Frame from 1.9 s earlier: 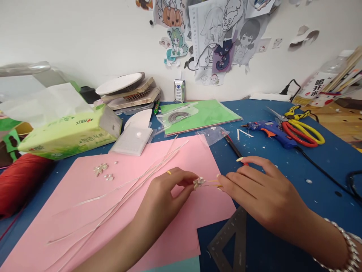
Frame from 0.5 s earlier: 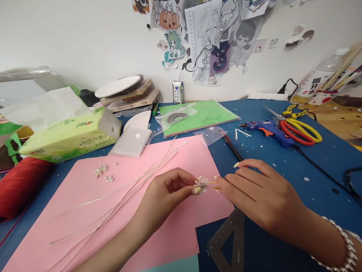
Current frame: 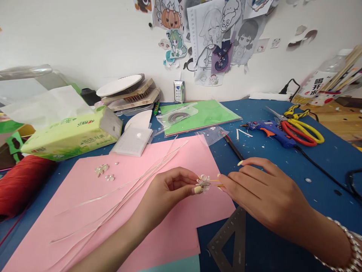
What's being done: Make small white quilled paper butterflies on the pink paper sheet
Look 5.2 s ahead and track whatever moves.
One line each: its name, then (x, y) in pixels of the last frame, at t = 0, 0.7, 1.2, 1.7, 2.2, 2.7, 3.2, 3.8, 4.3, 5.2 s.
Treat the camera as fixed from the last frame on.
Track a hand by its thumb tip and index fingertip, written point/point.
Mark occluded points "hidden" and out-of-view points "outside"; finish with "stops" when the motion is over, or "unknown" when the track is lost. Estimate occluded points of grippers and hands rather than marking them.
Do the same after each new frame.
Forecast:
white quilled paper butterfly: (204, 182) (204, 183) (204, 183) (205, 185) (204, 187) (204, 188) (205, 187) (205, 190) stops
yellow tweezers: (218, 183) (218, 183) (218, 183) (218, 185) (218, 187) (216, 190) (217, 186) (217, 189) stops
left hand: (203, 188)/(200, 182) (199, 184)/(200, 181) (201, 186)/(199, 184) (200, 187)/(202, 186) (199, 193)/(204, 185) (195, 195)/(200, 186) (196, 190)/(202, 187) (198, 192)/(203, 191) stops
right hand: (230, 187)/(220, 181) (231, 186)/(221, 182) (231, 189)/(222, 182) (232, 189)/(220, 185) (230, 188)/(221, 189) (226, 188)/(217, 189) (229, 181)/(221, 184) (227, 184)/(221, 187) (227, 186)/(221, 189) (228, 187)/(223, 194)

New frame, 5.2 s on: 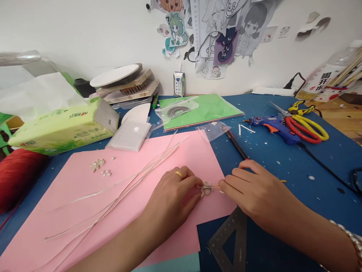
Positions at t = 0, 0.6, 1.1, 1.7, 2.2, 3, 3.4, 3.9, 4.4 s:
yellow tweezers: (218, 188) (218, 188) (217, 186) (273, 170) (273, 166) (276, 172) stops
left hand: (198, 189)/(205, 188) (199, 189)/(205, 188) (198, 189)/(204, 190) (183, 183)/(191, 182) (191, 190)/(195, 185) (202, 191)/(201, 187) (201, 189)/(200, 189) (201, 190)/(200, 189) (200, 190)/(201, 194)

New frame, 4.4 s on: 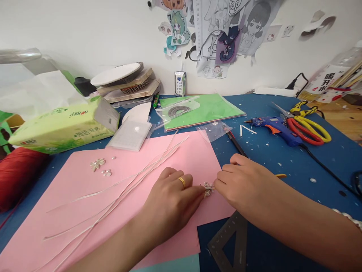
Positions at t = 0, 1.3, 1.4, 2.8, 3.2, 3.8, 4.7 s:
white quilled paper butterfly: (208, 189) (206, 188) (206, 189) (204, 188) (204, 188) (204, 189) (199, 186)
yellow tweezers: (279, 175) (228, 159) (225, 149) (236, 169) stops
left hand: (200, 191)/(201, 196) (206, 209)/(208, 189) (205, 208)/(208, 189) (202, 202)/(205, 188) (201, 196)/(203, 176) (203, 191)/(208, 184) (197, 187)/(202, 182)
right hand: (227, 187)/(227, 195) (235, 161)/(232, 163) (230, 152)/(228, 150) (280, 110)/(269, 115) (279, 110)/(267, 117) (276, 110)/(267, 117) (279, 119)/(280, 118)

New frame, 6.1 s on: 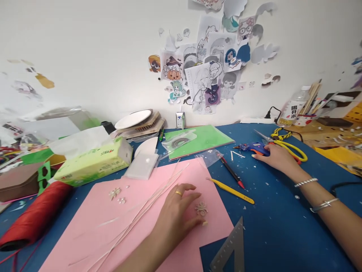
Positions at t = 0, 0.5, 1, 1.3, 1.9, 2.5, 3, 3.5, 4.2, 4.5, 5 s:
yellow tweezers: (232, 191) (232, 191) (232, 191) (232, 191) (217, 184) (233, 187) (221, 207) (220, 211) stops
small white pearl bead: hidden hidden hidden hidden (208, 233) (202, 206) (200, 207) (200, 210) (202, 211) stops
left hand: (200, 216)/(201, 195) (131, 182)/(124, 185) (124, 188)/(128, 192) (158, 184)/(157, 195) (207, 231)/(211, 237) (202, 206)/(205, 205) (199, 201)/(203, 215) (202, 202)/(203, 223) (203, 202)/(204, 223) (203, 200)/(204, 221) (208, 211)/(207, 220)
right hand: (260, 152)/(262, 148) (260, 153)/(263, 149) (258, 152)/(262, 149) (258, 145)/(267, 141) (217, 184)/(220, 187) (225, 191)/(221, 185) (222, 210)/(218, 202) (220, 213)/(216, 204) (229, 216)/(216, 207) (230, 215)/(214, 205) (231, 214)/(215, 204)

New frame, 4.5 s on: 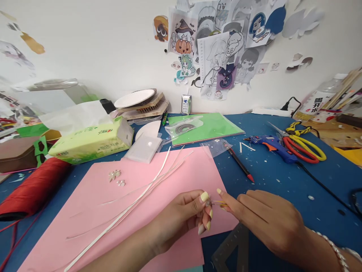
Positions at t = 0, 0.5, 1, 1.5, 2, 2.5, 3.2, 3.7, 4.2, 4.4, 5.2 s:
yellow tweezers: (224, 204) (226, 204) (226, 205) (226, 207) (229, 209) (227, 214) (227, 205) (227, 213) (227, 222) (248, 208) (229, 207)
small white pearl bead: (209, 202) (209, 203) (209, 204) (209, 208) (209, 209) (211, 215) (211, 205) (214, 214) (216, 220) (214, 217) (209, 205)
left hand: (210, 192)/(210, 216) (215, 205)/(214, 215) (216, 209)/(215, 215) (216, 215)/(210, 210) (215, 213)/(213, 216) (214, 217)/(217, 224) (217, 215)/(216, 205) (214, 215)/(216, 216) (215, 219)/(220, 221) (209, 205)/(212, 210) (214, 210)/(216, 204)
right hand: (240, 212)/(222, 199) (240, 211)/(223, 198) (238, 210)/(224, 198) (232, 212)/(224, 200) (232, 210)/(222, 197) (237, 222)/(224, 207) (239, 214)/(227, 207) (234, 214)/(228, 217) (227, 220)/(230, 234) (245, 207)/(246, 223) (233, 210)/(228, 202)

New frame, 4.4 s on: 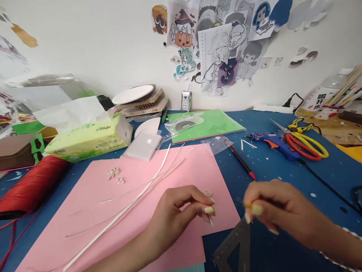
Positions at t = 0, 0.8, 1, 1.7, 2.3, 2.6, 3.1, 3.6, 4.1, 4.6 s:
yellow tweezers: (249, 206) (230, 205) (232, 206) (229, 210) (230, 213) (230, 211) (231, 210) (229, 214) (229, 217) (229, 218)
small white pearl bead: (216, 215) (211, 204) (211, 205) (213, 212) (215, 215) (213, 211) (213, 211) (216, 215) (218, 218) (217, 219)
left hand: (211, 203)/(214, 208) (216, 208)/(218, 202) (215, 210)/(219, 204) (217, 214)/(222, 211) (217, 217)/(224, 214) (216, 214)/(222, 213) (215, 213)/(221, 210) (218, 217)/(224, 216) (219, 223)/(228, 217) (221, 222)/(221, 222)
right hand: (249, 206)/(248, 222) (235, 208)/(230, 200) (236, 210)/(229, 198) (238, 215)/(229, 208) (242, 217)/(234, 216) (238, 215)/(231, 210) (236, 212)/(228, 204) (238, 220)/(229, 215) (243, 225)/(230, 220) (240, 224)/(232, 224)

